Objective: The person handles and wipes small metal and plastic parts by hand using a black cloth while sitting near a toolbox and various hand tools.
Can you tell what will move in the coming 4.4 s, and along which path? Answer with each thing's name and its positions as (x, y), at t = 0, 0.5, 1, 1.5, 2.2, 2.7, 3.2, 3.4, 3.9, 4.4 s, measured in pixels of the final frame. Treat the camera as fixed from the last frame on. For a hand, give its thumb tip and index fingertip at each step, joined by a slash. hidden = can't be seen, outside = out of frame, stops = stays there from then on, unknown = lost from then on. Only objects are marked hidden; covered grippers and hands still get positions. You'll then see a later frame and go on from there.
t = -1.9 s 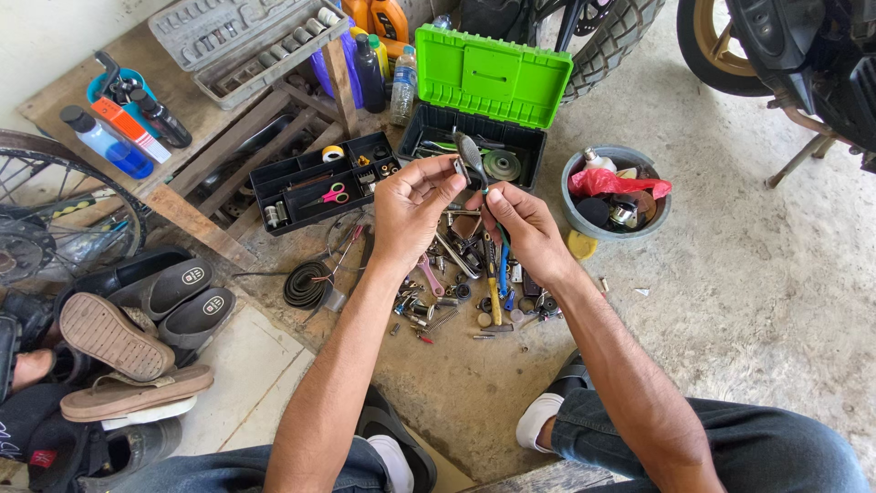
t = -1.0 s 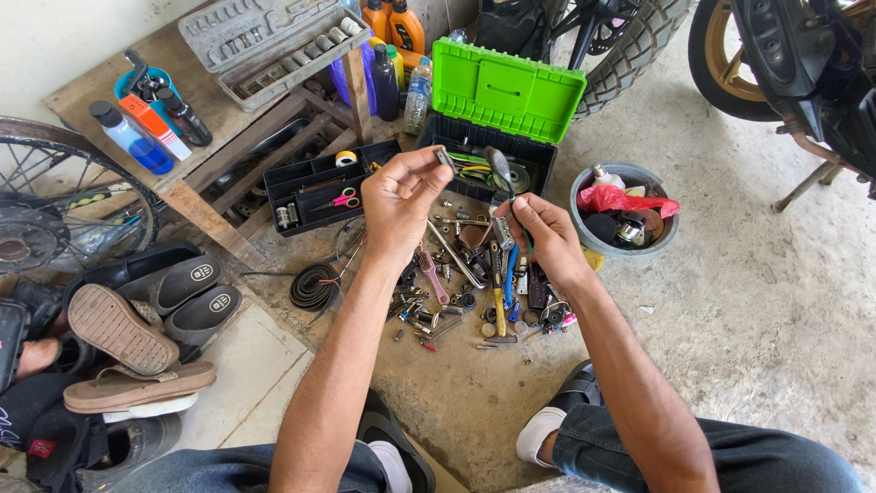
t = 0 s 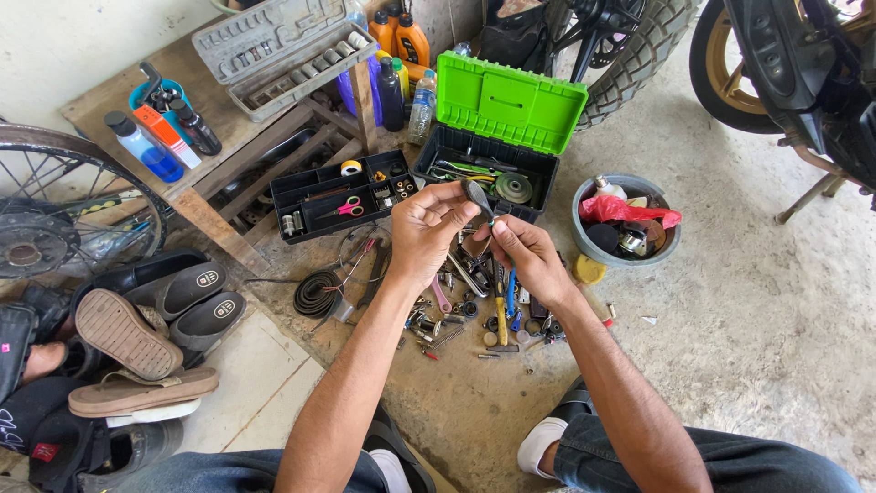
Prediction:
small metal clipper blade: (467, 194) (464, 182) (433, 172) (458, 185) (449, 185) (452, 184) (502, 206) (509, 204) (501, 203) (483, 202)
black and teal toothbrush: (491, 219) (491, 219) (508, 223) (488, 220) (505, 206) (506, 214) (542, 198) (550, 203) (543, 214) (539, 212)
left hand: (473, 207)/(472, 188) (461, 199)/(463, 179) (422, 172)/(431, 154) (454, 195)/(470, 187) (439, 183)/(454, 177) (442, 179)/(455, 172) (494, 207)/(495, 198) (502, 211)/(497, 204) (505, 212)/(494, 203) (480, 200)/(476, 192)
right hand: (496, 225)/(479, 241) (496, 229)/(476, 246) (513, 231)/(496, 248) (495, 231)/(473, 249) (511, 219)/(489, 235) (511, 222)/(489, 239) (505, 220)/(502, 218) (511, 217)/(513, 212) (508, 227)/(505, 211) (536, 218)/(499, 213)

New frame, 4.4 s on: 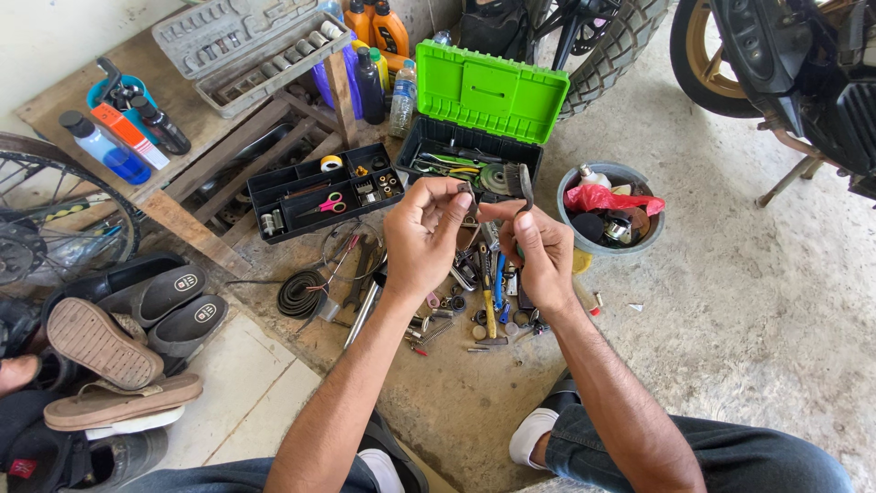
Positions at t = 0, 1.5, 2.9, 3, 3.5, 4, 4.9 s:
small metal clipper blade: (469, 199) (431, 168) (443, 175) (441, 175) (504, 202) (504, 216) (458, 187)
black and teal toothbrush: (527, 208) (487, 209) (494, 207) (500, 202) (549, 185) (571, 187) (500, 200)
left hand: (466, 197)/(463, 189) (425, 175)/(422, 166) (436, 184)/(433, 175) (435, 182)/(434, 174) (494, 212)/(493, 207) (489, 213)/(488, 210) (452, 197)/(456, 190)
right hand: (523, 215)/(486, 210) (489, 220)/(488, 212) (503, 215)/(493, 210) (510, 210)/(499, 211) (528, 198)/(506, 217) (528, 205)/(512, 211) (509, 207)/(503, 222)

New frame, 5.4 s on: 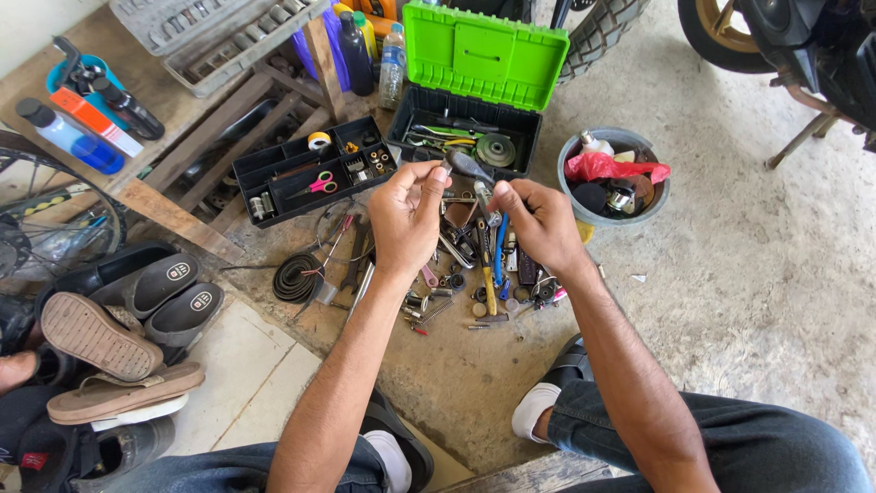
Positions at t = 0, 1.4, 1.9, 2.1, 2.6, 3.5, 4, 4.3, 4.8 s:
small metal clipper blade: (446, 167) (440, 223) (450, 221) (453, 218) (492, 213) (461, 204) (425, 180) (368, 189) (373, 192)
black cloth: hidden (527, 230) (532, 241) (532, 248) (521, 208) (465, 212) (449, 239) (432, 257) (427, 259)
left hand: (441, 174)/(445, 171) (435, 225)/(439, 223) (450, 227)/(452, 225) (454, 224)/(456, 224) (492, 221)/(491, 217) (463, 213)/(461, 209) (424, 184)/(421, 178) (374, 197)/(375, 196) (376, 201)/(379, 203)
right hand: (498, 188)/(493, 208) (520, 244)/(533, 224) (537, 234)/(543, 227) (546, 230)/(552, 228) (544, 174)/(541, 178) (470, 236)/(462, 181) (444, 265)/(447, 229) (424, 286)/(446, 266) (411, 276)/(428, 211)

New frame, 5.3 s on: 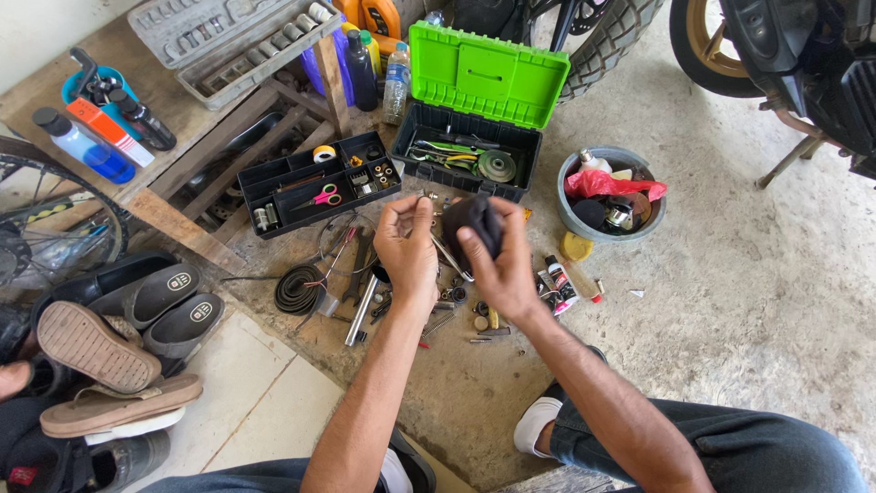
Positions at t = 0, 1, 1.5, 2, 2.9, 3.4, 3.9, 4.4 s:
small metal clipper blade: (422, 199) (468, 210) (472, 205) (452, 201) (458, 188) (454, 191) (451, 195) hidden
black cloth: (471, 229) (502, 184) (497, 197) (483, 214) (486, 223) (501, 204) (509, 185) (494, 221)
left hand: (425, 200)/(423, 200) (472, 224)/(470, 213) (472, 220)/(469, 215) (453, 214)/(445, 214) (453, 205)/(450, 191) (473, 216)/(470, 206) (458, 209)/(459, 197) (453, 226)/(466, 191)
right hand: (463, 235)/(482, 207) (528, 177)/(512, 168) (509, 198)/(504, 175) (477, 219)/(485, 207) (471, 229)/(486, 190) (494, 207)/(510, 172) (516, 187)/(526, 153) (480, 221)/(492, 195)

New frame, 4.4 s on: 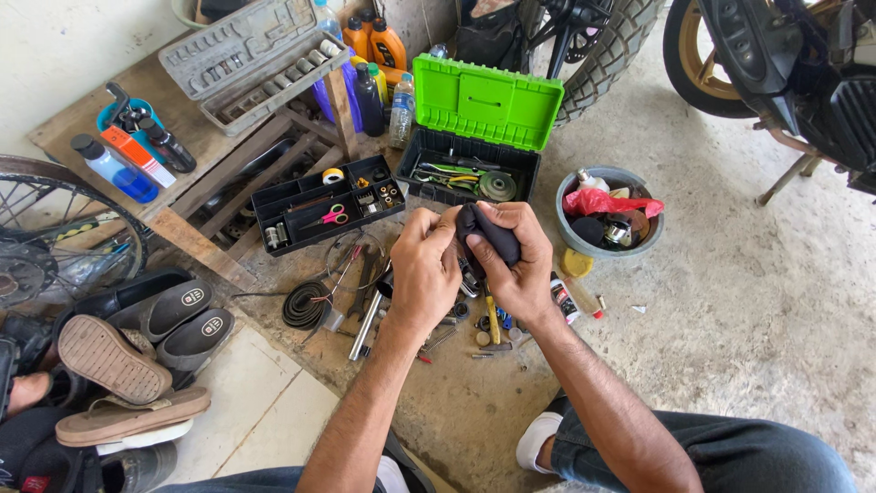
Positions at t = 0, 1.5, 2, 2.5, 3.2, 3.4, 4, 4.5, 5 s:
small metal clipper blade: hidden (459, 214) (427, 200) (412, 199) (426, 208) (426, 208) (430, 215) (450, 228) (451, 220)
black cloth: (486, 237) (494, 223) (481, 241) (493, 234) (496, 219) (494, 221) (475, 236) (483, 241) (485, 243)
left hand: (448, 242)/(460, 209) (455, 217)/(454, 211) (426, 206)/(425, 196) (421, 207)/(414, 187) (438, 215)/(427, 197) (436, 216)/(429, 197) (435, 221)/(430, 200) (450, 226)/(453, 208) (449, 224)/(447, 200)
right hand: (473, 237)/(483, 212) (489, 221)/(502, 193) (474, 239)/(478, 215) (504, 220)/(492, 198) (491, 223)/(499, 188) (485, 225)/(493, 193) (462, 241)/(475, 228) (457, 244)/(472, 206) (460, 239)/(471, 210)

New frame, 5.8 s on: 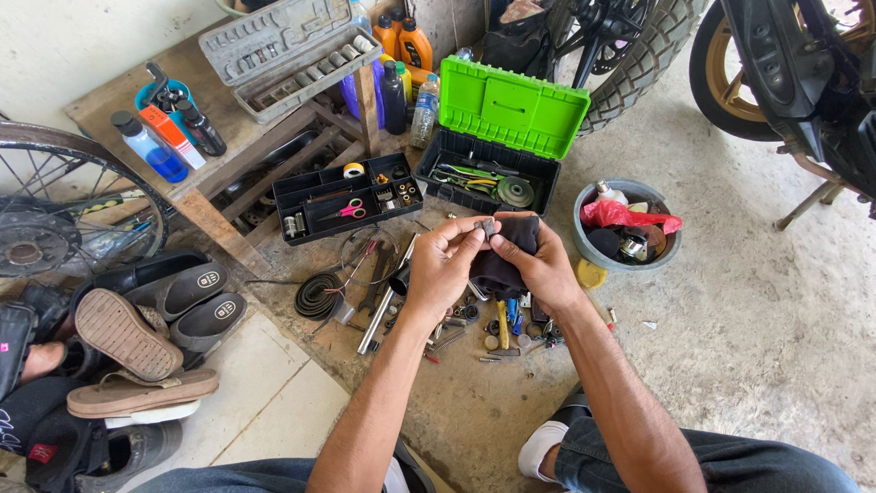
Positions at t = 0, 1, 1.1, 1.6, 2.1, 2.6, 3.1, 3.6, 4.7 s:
small metal clipper blade: (489, 229) (477, 221) (477, 223) (489, 247) (468, 230) (465, 233) (485, 229) (467, 225) (484, 229)
black cloth: (508, 255) (493, 262) (495, 262) (563, 222) (551, 233) (525, 245) (525, 235) (504, 251) (550, 255)
left hand: (481, 230)/(493, 220) (469, 228)/(474, 221) (470, 228)/(474, 226) (484, 249)/(490, 241) (460, 222)/(455, 212) (466, 223)/(463, 207) (479, 234)/(483, 228) (465, 234)/(465, 225) (475, 226)/(472, 215)
right hand: (495, 239)/(495, 220) (485, 261)/(491, 236) (487, 261)/(499, 237) (570, 203)/(575, 195) (555, 230)/(566, 192) (520, 255)/(517, 216) (521, 233)/(528, 199) (496, 251)/(497, 220) (550, 259)/(540, 226)

